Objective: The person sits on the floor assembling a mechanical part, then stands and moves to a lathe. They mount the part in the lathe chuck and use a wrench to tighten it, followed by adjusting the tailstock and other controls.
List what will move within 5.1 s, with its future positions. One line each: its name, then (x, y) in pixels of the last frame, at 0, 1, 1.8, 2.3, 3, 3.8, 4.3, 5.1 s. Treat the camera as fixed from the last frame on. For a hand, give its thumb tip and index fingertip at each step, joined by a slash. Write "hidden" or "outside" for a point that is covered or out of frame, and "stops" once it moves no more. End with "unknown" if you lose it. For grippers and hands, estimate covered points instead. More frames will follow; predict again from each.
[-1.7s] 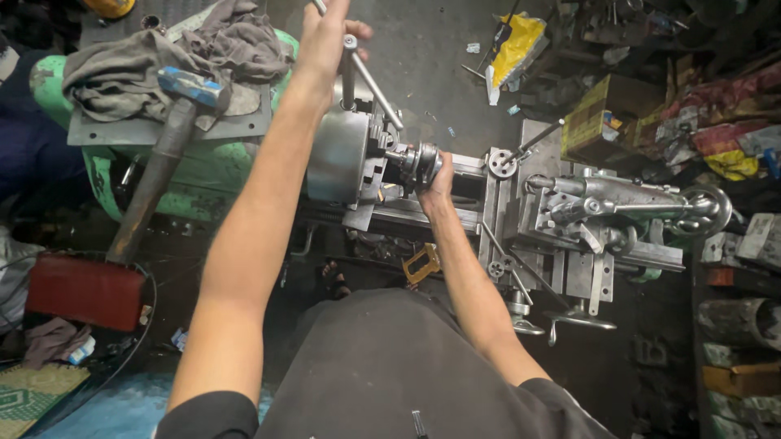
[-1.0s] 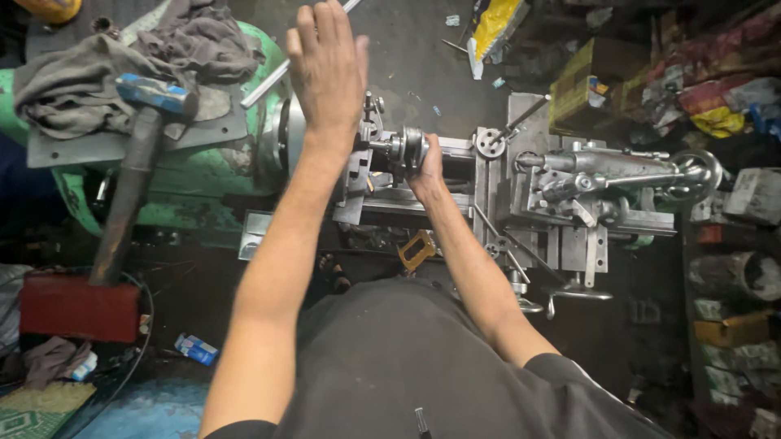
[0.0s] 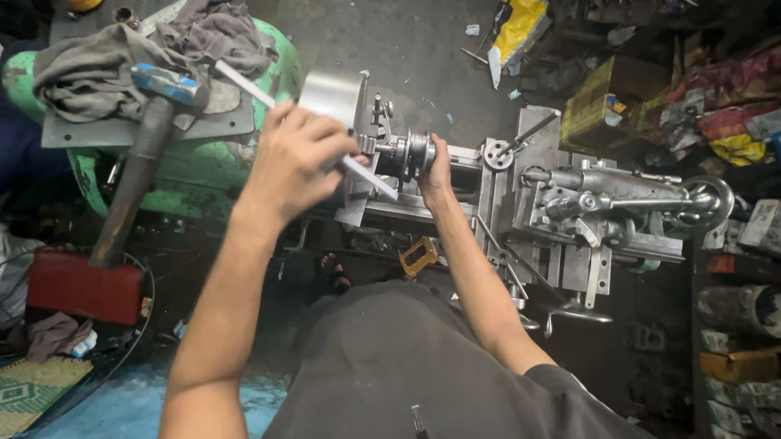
T-handle chuck key: (311, 132) (313, 262) (315, 264) (326, 275) (320, 41) (328, 54) (323, 57) (323, 64)
left hand: (353, 159)/(351, 144) (320, 262)/(322, 204) (324, 260)/(325, 207) (341, 266)/(329, 225) (339, 24)/(334, 33) (380, 36)/(357, 64) (376, 69)/(346, 77) (350, 62)/(347, 68)
right hand: (435, 137)/(417, 140) (437, 139)/(423, 127) (441, 142)/(425, 128) (439, 136)/(419, 134) (463, 170)/(470, 166) (447, 170)/(463, 159) (454, 163)/(471, 154) (441, 205)/(462, 189)

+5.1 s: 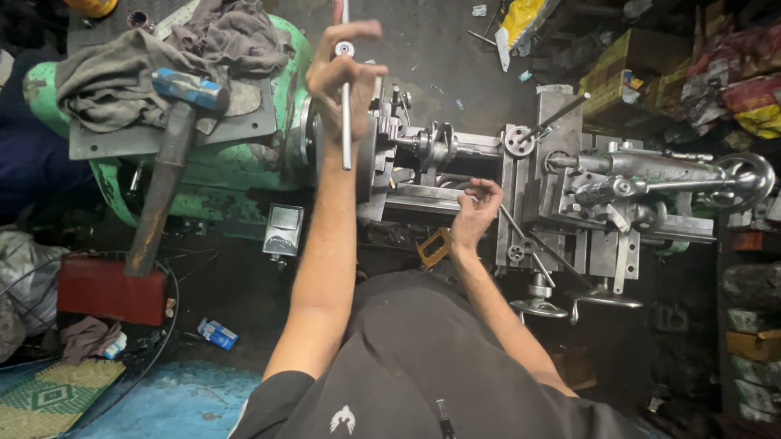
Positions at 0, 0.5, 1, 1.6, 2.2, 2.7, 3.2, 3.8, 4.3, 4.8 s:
T-handle chuck key: (345, 61) (343, 59) (344, 56) (344, 243) (322, 177) (336, 168) (346, 166) (340, 244) (373, 252) (358, 149)
round steel lathe chuck: (356, 140) (356, 140) (356, 140) (351, 128) (354, 122) (354, 122) (354, 122) (354, 122) (354, 126) (370, 128)
left hand: (373, 57)/(369, 64) (328, 49)/(345, 11) (328, 46)/(363, 50) (307, 233)/(336, 231) (275, 131)/(303, 147) (307, 103)/(337, 123) (301, 96)/(275, 71) (297, 219)/(283, 196) (338, 175)/(324, 139) (332, 170)/(342, 178)
right hand: (461, 196)/(482, 180) (465, 198)/(470, 192) (450, 200)/(452, 198) (451, 198)/(454, 194) (446, 198)/(451, 196) (364, 182)/(361, 134) (373, 197)/(337, 153) (364, 265)/(338, 249) (387, 275)/(372, 261) (378, 170)/(355, 160)

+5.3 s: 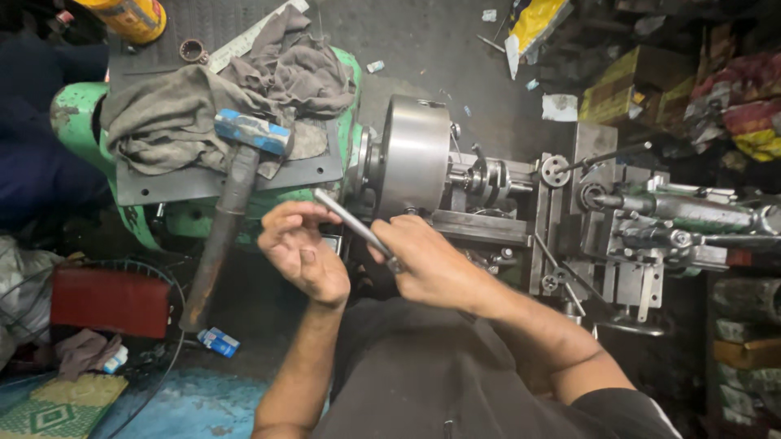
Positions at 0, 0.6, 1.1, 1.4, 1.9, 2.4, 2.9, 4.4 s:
T-handle chuck key: (384, 250) (397, 268) (403, 260) (397, 275) (450, 270) (415, 234) (403, 284) (395, 301)
left hand: (317, 244)/(302, 220) (420, 218)/(414, 203) (415, 282)/(433, 276) (404, 316)/(426, 307) (387, 225)/(384, 202) (381, 242)/(368, 220) (308, 272)/(354, 256) (401, 315)/(400, 300)
right hand: (400, 269)/(385, 259) (403, 302)/(382, 274) (393, 321)/(386, 299) (381, 332)/(373, 309) (437, 288)/(441, 288) (423, 258)/(415, 250) (421, 318)/(392, 289) (411, 310)/(397, 287)

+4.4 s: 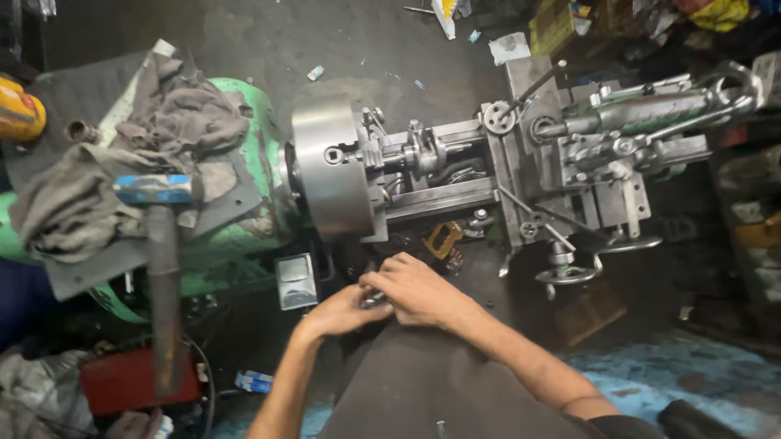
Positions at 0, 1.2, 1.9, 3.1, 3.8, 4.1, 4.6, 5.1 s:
T-handle chuck key: (372, 298) (389, 292) (337, 278) (363, 276) stops
large carriage handwheel: (627, 245) (627, 245) (627, 245) (600, 250) (592, 252) (593, 253) (598, 252) (606, 249)
left hand: (390, 308)/(387, 293) (387, 286)/(390, 295) (336, 271)/(328, 260) (404, 289)/(399, 280) (480, 171)/(480, 162) (488, 123)/(482, 120) (470, 132)/(468, 128) (477, 126)/(464, 125)
right hand: (392, 301)/(369, 284) (551, 162)/(548, 203) (508, 251)/(508, 254) (639, 238)/(624, 248) (598, 248)/(586, 256) (587, 259)/(574, 271) (584, 250)/(572, 262) (586, 247)/(570, 261)

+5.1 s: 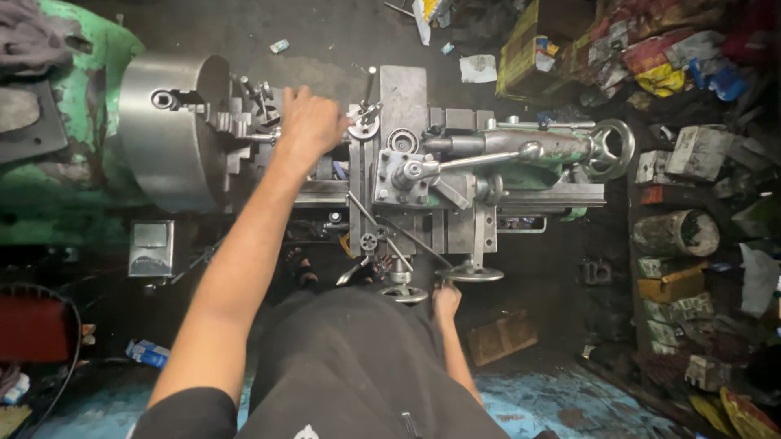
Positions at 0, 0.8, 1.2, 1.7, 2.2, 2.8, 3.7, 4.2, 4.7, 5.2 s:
round steel lathe chuck: (178, 132) (178, 132) (178, 132) (178, 132) (178, 132) (178, 132) (178, 132) (178, 132) (199, 132) (204, 145)
green and steel tailstock: (533, 146) (533, 146) (533, 146) (533, 146) (533, 146) (533, 146) (533, 146) (533, 146) (533, 146) (554, 145)
left hand: (347, 124)/(336, 121) (325, 96)/(323, 75) (301, 143)/(305, 128) (325, 123)/(325, 114) (346, 122)/(341, 118) (343, 119)/(342, 114) (274, 193)/(271, 183) (188, 192)/(156, 167) (236, 191)/(149, 138) (247, 235)/(154, 155)
right hand: (461, 270)/(443, 281) (492, 269)/(470, 277) (505, 288)/(489, 289) (517, 193)/(523, 182) (392, 96)/(394, 83) (372, 95)/(371, 117) (520, 184)/(505, 177) (502, 265)/(491, 267) (494, 275)/(503, 275) (678, 161)/(660, 152)

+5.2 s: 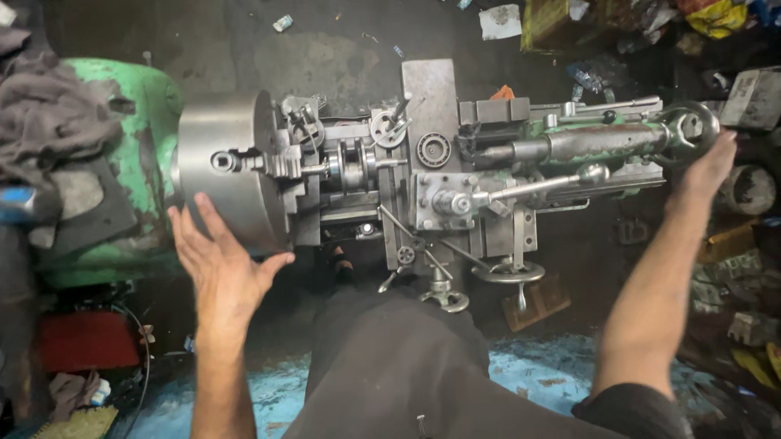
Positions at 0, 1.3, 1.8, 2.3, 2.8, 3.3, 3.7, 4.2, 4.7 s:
round steel lathe chuck: (234, 173) (226, 189) (233, 179) (236, 169) (238, 168) (246, 160) (255, 160) stops
green and steel tailstock: (600, 143) (533, 161) (528, 147) (528, 147) (528, 147) (528, 135) stops
left hand: (288, 257)/(194, 200) (278, 282)/(188, 231) (284, 256)/(200, 195) (285, 247)/(199, 186) (284, 243)/(203, 183) (288, 241)/(212, 187) (225, 278)/(193, 279) (237, 278)/(197, 269) (282, 282)/(263, 264)
right hand: (730, 132)/(708, 121) (629, 117)/(609, 106) (592, 59)/(604, 55) (766, 76)/outside (676, 96)/(679, 88) (623, 86)/(629, 91) (573, 103)/(575, 92) (573, 111)/(567, 102) (571, 113)/(565, 107)

